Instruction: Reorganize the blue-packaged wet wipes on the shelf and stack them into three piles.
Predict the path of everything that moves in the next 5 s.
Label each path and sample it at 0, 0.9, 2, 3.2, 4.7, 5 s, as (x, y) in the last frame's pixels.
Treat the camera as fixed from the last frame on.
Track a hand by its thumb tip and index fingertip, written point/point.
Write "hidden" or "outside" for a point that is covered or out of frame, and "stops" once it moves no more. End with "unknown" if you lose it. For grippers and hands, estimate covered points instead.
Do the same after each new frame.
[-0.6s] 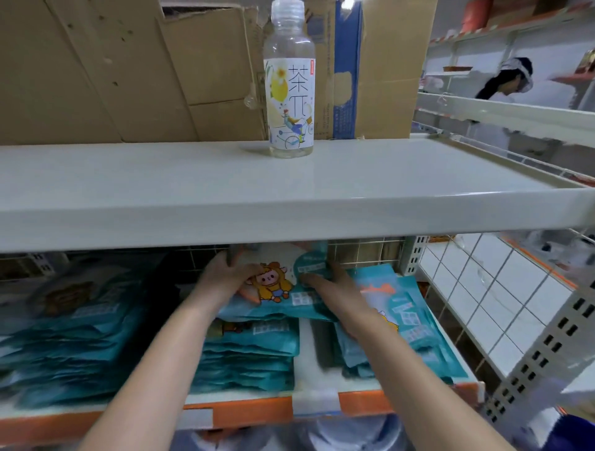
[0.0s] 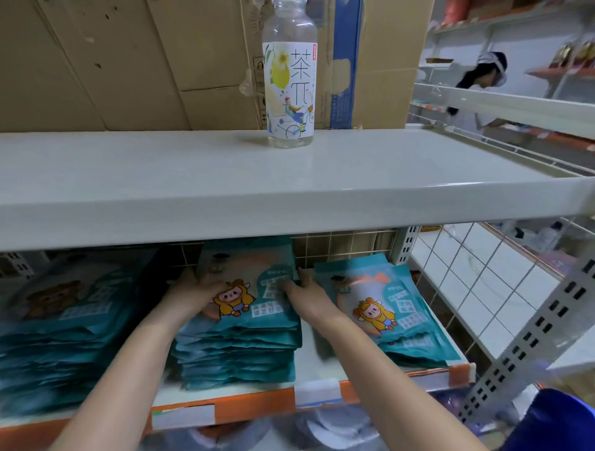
bunch of teal wet wipe packs with orange print: (374, 303) (377, 306) (387, 285) (246, 280) (232, 281) (232, 281)
bunch of teal wet wipe packs with white circle: hidden hidden (393, 330) (393, 330) (382, 327) (398, 289)
left hand: (235, 281)/(203, 273) (372, 307)/(344, 306) (378, 300)/(343, 274) (229, 262)/(218, 274) (369, 316)/(351, 318) (379, 285)/(363, 264)
right hand: (280, 277)/(290, 270) (399, 305)/(406, 313) (402, 297)/(410, 277) (286, 261)/(285, 270) (403, 324)/(410, 323) (415, 294)/(427, 272)

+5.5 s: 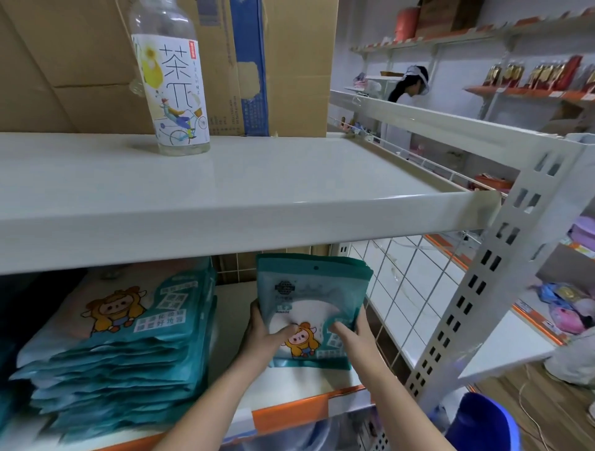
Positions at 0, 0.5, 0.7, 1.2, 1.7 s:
bunch of teal wet wipe packs with white circle: (309, 314) (299, 295) (239, 286) (94, 291) (91, 298)
left hand: (298, 328)/(271, 298) (280, 274)/(257, 264) (217, 243)/(198, 236) (93, 268)/(89, 275) (95, 285)/(94, 288)
right hand: (329, 326)/(336, 302) (327, 273)/(330, 265) (277, 259)/(277, 251) (161, 266)/(175, 260) (172, 281)/(165, 296)

